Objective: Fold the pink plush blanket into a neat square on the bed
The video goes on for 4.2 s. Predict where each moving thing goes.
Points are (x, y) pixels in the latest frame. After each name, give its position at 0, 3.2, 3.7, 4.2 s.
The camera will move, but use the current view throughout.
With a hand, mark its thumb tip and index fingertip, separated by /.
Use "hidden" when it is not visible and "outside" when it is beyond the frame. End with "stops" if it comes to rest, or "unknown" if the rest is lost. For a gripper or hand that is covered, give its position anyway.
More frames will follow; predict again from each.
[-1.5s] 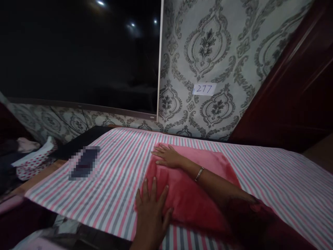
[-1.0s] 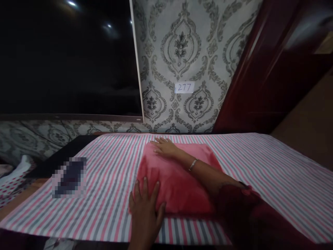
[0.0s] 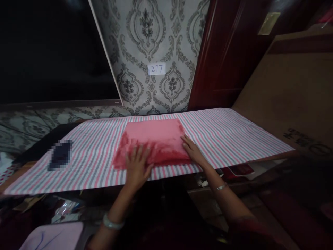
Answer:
right hand: (183, 144)/(180, 137) (168, 130)/(170, 121) (168, 137)/(170, 129) (186, 146)/(190, 139)

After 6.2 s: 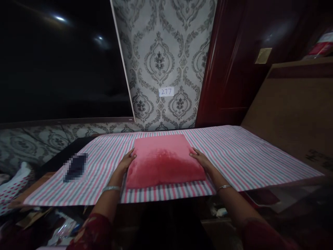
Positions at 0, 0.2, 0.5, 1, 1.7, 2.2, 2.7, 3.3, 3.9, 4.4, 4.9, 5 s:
left hand: (140, 152)/(135, 147) (139, 148)/(133, 144) (152, 137)/(148, 131) (154, 143)/(149, 139) (147, 140)/(147, 139) (171, 168)/(171, 156) (169, 184)/(173, 173) (149, 165)/(144, 156) (135, 155)/(131, 154) (138, 157)/(134, 159) (133, 176)/(128, 177) (134, 177)/(130, 177)
right hand: (189, 152)/(188, 148) (190, 149)/(191, 144) (173, 137)/(174, 131) (172, 142)/(174, 138) (172, 142)/(174, 138) (164, 144)/(161, 140) (164, 147)/(161, 141) (173, 156)/(172, 148) (198, 152)/(193, 152) (199, 157)/(195, 156) (204, 172)/(203, 170) (204, 172)/(202, 171)

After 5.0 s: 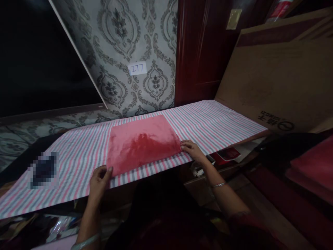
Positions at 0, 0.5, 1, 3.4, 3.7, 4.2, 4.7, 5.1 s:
pink plush blanket: (142, 142) (141, 143) (143, 143) (142, 149) (142, 149) (143, 150) (145, 148) (136, 138)
left hand: (112, 167)/(109, 168) (111, 168)/(111, 169) (115, 170)/(113, 170) (117, 132)/(113, 135) (114, 134)/(113, 137) (115, 131)/(115, 135) unknown
right hand: (180, 147)/(179, 147) (178, 150)/(177, 150) (179, 151)/(179, 149) (150, 125)/(152, 122) (151, 127)/(153, 124) (156, 124)/(161, 119) (158, 121)/(164, 119) (160, 109)/(161, 108)

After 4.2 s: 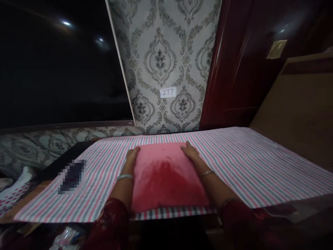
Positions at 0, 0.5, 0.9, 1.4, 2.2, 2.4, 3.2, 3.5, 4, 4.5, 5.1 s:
pink plush blanket: (165, 175) (167, 173) (164, 165) (171, 165) (170, 168) stops
right hand: (181, 146)/(186, 141) (185, 145)/(190, 142) (190, 133)/(191, 132) (209, 174)/(207, 168) (187, 180)/(189, 165) (189, 182)/(190, 167) (181, 168)/(177, 159) (178, 169)/(172, 161) (169, 190)/(160, 180) (170, 159)/(168, 150) (169, 161)/(163, 153)

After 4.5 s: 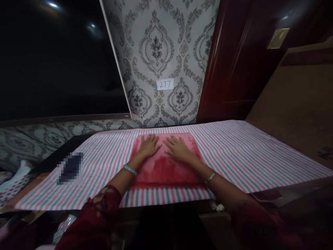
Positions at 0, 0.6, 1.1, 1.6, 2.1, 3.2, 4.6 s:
left hand: (159, 145)/(157, 138) (163, 157)/(156, 145) (165, 161)/(158, 149) (161, 145)/(160, 138) (145, 150)/(142, 142) (144, 167)/(141, 157) (172, 164)/(170, 150)
right hand: (166, 152)/(163, 143) (165, 154)/(159, 146) (173, 140)/(174, 133) (173, 144)/(173, 138) (170, 151)/(167, 144) (172, 170)/(170, 159) (177, 156)/(175, 147)

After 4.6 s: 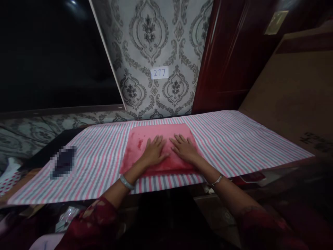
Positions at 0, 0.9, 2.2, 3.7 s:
left hand: (168, 153)/(166, 140) (151, 161)/(143, 149) (164, 150)/(167, 141) (144, 144)/(142, 135)
right hand: (173, 145)/(171, 137) (161, 156)/(156, 147) (169, 157)/(168, 147) (175, 151)/(175, 140)

